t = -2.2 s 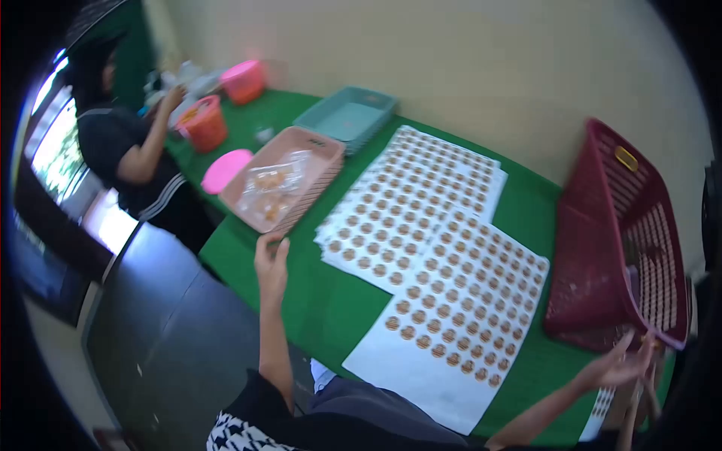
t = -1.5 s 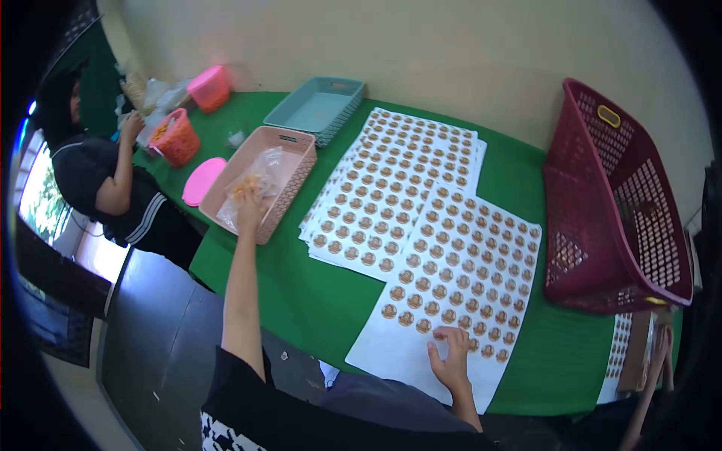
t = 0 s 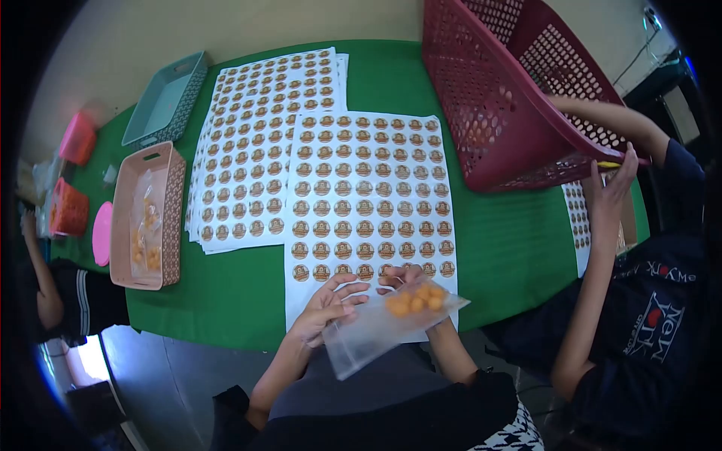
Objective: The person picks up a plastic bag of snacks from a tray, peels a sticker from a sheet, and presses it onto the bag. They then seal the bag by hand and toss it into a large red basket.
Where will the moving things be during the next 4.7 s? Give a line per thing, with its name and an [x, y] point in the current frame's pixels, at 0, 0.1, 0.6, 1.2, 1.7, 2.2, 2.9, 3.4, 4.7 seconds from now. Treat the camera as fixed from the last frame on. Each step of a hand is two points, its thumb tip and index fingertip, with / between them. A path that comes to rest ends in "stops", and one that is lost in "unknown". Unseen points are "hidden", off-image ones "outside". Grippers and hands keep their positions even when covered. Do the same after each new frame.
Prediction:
clear bag of orange snacks: [393, 321] [383, 278] [273, 268] [341, 268] [336, 264] [357, 258] [351, 259] [357, 261] [359, 238]
round brown logo sticker: [448, 269] [448, 269] [448, 269] [448, 269] [453, 275] [369, 280] [354, 279] [356, 280] [356, 255]
left hand: [354, 310]/[356, 278] [339, 295]/[347, 273] [299, 272]/[301, 252] [359, 300]/[354, 277] [348, 298]/[345, 277] [355, 294]/[342, 264] [351, 289]/[336, 264] [352, 294]/[341, 270] [339, 264]/[336, 264]
right hand: [427, 291]/[401, 263] [433, 299]/[418, 277] [338, 316]/[338, 315] [454, 263]/[456, 263] [449, 277]/[452, 273] [383, 274]/[391, 255] [357, 281]/[376, 245] [350, 277]/[357, 245] [356, 264]/[351, 248]

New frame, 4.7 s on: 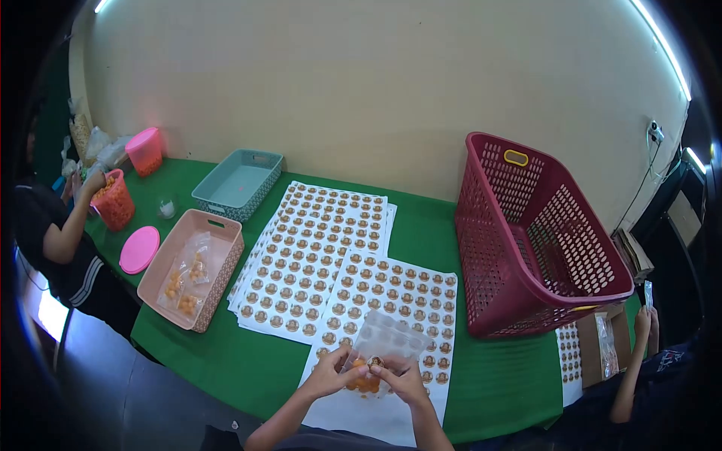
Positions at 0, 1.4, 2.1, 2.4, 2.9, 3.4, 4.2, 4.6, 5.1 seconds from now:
clear bag of orange snacks: [381, 352] [354, 393] [345, 434] [350, 418] [358, 392] [357, 382] [366, 387] [367, 382] [363, 377]
round brown logo sticker: [376, 363] [350, 403] [347, 435] [349, 421] [354, 400] [356, 387] hidden hidden hidden
left hand: [363, 365]/[359, 366] [340, 403]/[339, 390] [350, 405]/[351, 406] [348, 394]/[350, 392] [351, 368]/[355, 370] [346, 363]/[349, 363] [353, 386]/[371, 370] [365, 378]/[372, 373] [353, 373]/[355, 369]
right hand: [374, 370]/[372, 359] [352, 407]/[349, 399] [360, 408]/[358, 407] [361, 406]/[361, 403] [381, 378]/[374, 373] [381, 373]/[372, 368] [371, 375]/[388, 349] [374, 379]/[368, 367] [372, 380]/[378, 376]

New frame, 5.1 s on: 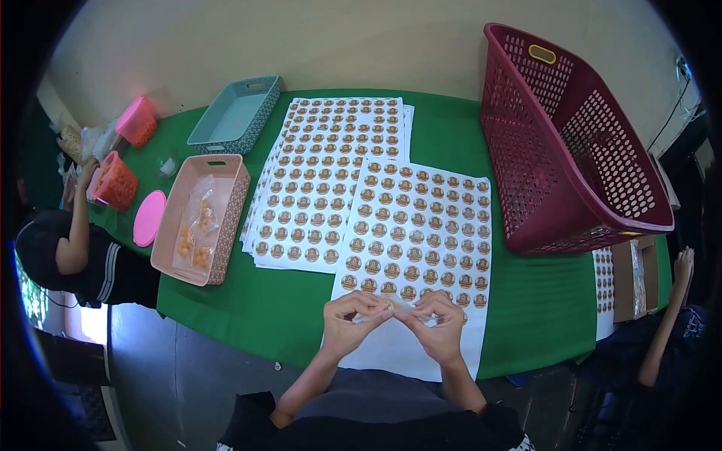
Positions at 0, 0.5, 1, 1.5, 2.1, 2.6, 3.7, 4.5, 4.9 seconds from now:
clear bag of orange snacks: [393, 313] [408, 287] [379, 302] [407, 295] [410, 298] [403, 342] [456, 270] hidden hidden
round brown logo sticker: hidden hidden [384, 315] [403, 309] [404, 309] [404, 348] [456, 279] hidden hidden
left hand: [380, 310]/[383, 304] [383, 313]/[369, 278] [371, 316]/[376, 277] [396, 318]/[395, 306] [395, 316]/[393, 299] [396, 313]/[404, 313] [312, 281]/[307, 270] [205, 266]/[197, 262] [214, 255]/[188, 228]
right hand: [403, 315]/[410, 310] [428, 300]/[429, 294] [393, 321]/[405, 296] [401, 310]/[399, 303] [406, 315]/[402, 307] [418, 310]/[414, 316] [492, 291]/[491, 276] [585, 274]/[576, 256] [495, 295]/[494, 283]

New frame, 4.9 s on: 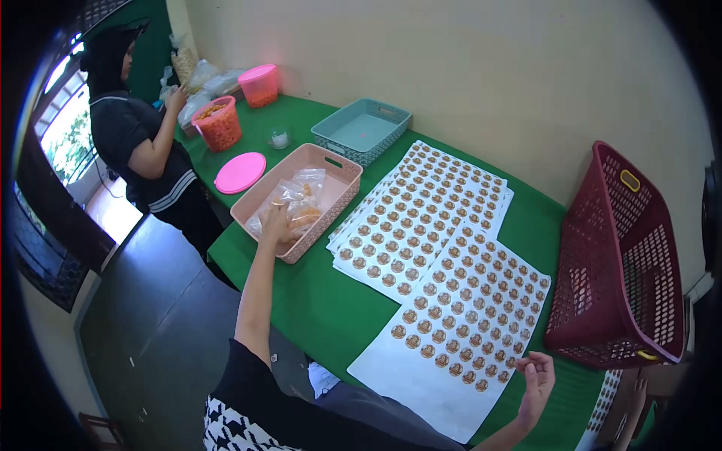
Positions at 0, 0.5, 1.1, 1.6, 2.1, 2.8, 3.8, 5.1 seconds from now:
clear bag of orange snacks: [289, 214] [360, 234] [446, 359] [446, 351] [434, 319] [422, 314] [426, 313] [457, 348]
round brown logo sticker: [482, 384] [482, 384] [482, 384] [482, 384] [482, 384] [482, 384] [482, 384] [450, 365]
left hand: [299, 237]/[286, 202] [347, 232]/[361, 235] [422, 370]/[432, 356] [402, 323]/[435, 329] [424, 321]/[431, 310] [427, 336]/[416, 303] [432, 336]/[420, 303] [450, 374]/[451, 343]
right hand: [532, 364]/[534, 355] [505, 353]/[509, 341] [473, 351]/[468, 350] [487, 340]/[479, 342] [444, 353]/[448, 345] [487, 380]/[490, 377] [491, 383]/[494, 382] [468, 360]/[476, 354]

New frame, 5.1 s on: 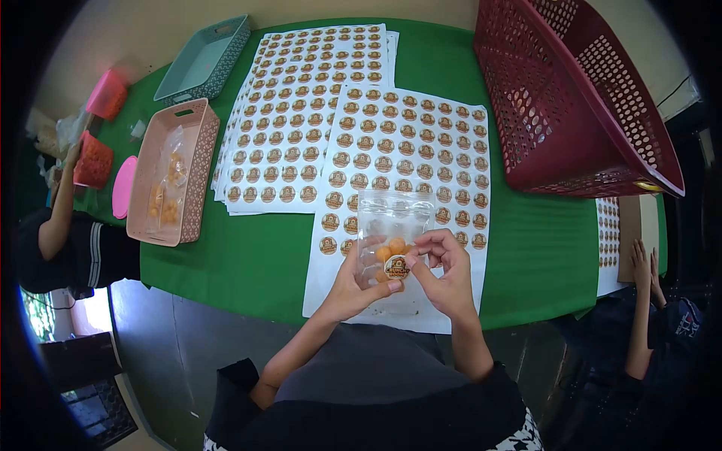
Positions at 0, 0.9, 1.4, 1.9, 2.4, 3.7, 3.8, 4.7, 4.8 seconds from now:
clear bag of orange snacks: [394, 242] [397, 247] [394, 248] [397, 251] [393, 247] [377, 241] [370, 234] [372, 237] [380, 243]
round brown logo sticker: [396, 267] [396, 268] [396, 263] [394, 264] [391, 263] [382, 259] [374, 251] [376, 252] [386, 258]
left hand: [398, 284]/[383, 240] [398, 277]/[387, 244] [396, 275]/[383, 239] [396, 282]/[384, 235] [396, 293]/[383, 231] [393, 285]/[379, 236] [385, 278]/[370, 230] [385, 283]/[371, 233] [390, 291]/[378, 239]
right hand: [411, 259]/[418, 245] [410, 261]/[417, 246] [419, 280]/[409, 263] [405, 281]/[384, 267] [402, 284]/[383, 270] [395, 273]/[386, 246] [382, 286]/[370, 263] [380, 285]/[363, 264] [378, 284]/[361, 263]

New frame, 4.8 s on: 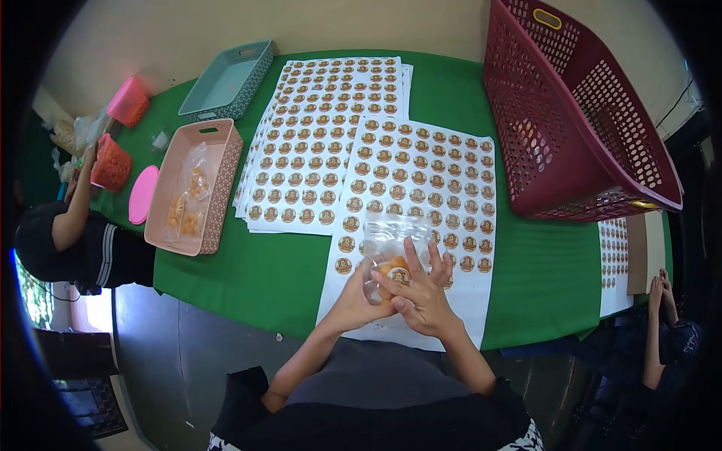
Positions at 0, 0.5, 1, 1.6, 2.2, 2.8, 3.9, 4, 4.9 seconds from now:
clear bag of orange snacks: [394, 263] [396, 263] [404, 275] [412, 286] [395, 290] [389, 286] [390, 306] [389, 313] [393, 295]
round brown logo sticker: [398, 276] [399, 275] [407, 289] [413, 299] [394, 303] [388, 292] hidden hidden hidden
left hand: [401, 305]/[392, 259] [403, 306]/[395, 258] [412, 309]/[402, 264] [406, 304]/[407, 279] [393, 272]/[395, 263] [382, 271]/[378, 269] [378, 281]/[387, 276] [388, 288]/[394, 284] [372, 274]/[370, 255]
right hand: [391, 298]/[376, 279] [399, 297]/[387, 279] [407, 286]/[394, 265] [435, 254]/[420, 243] [405, 272]/[397, 271] [409, 268]/[408, 272] [416, 285]/[432, 249] [409, 293]/[410, 273] [421, 285]/[414, 278]

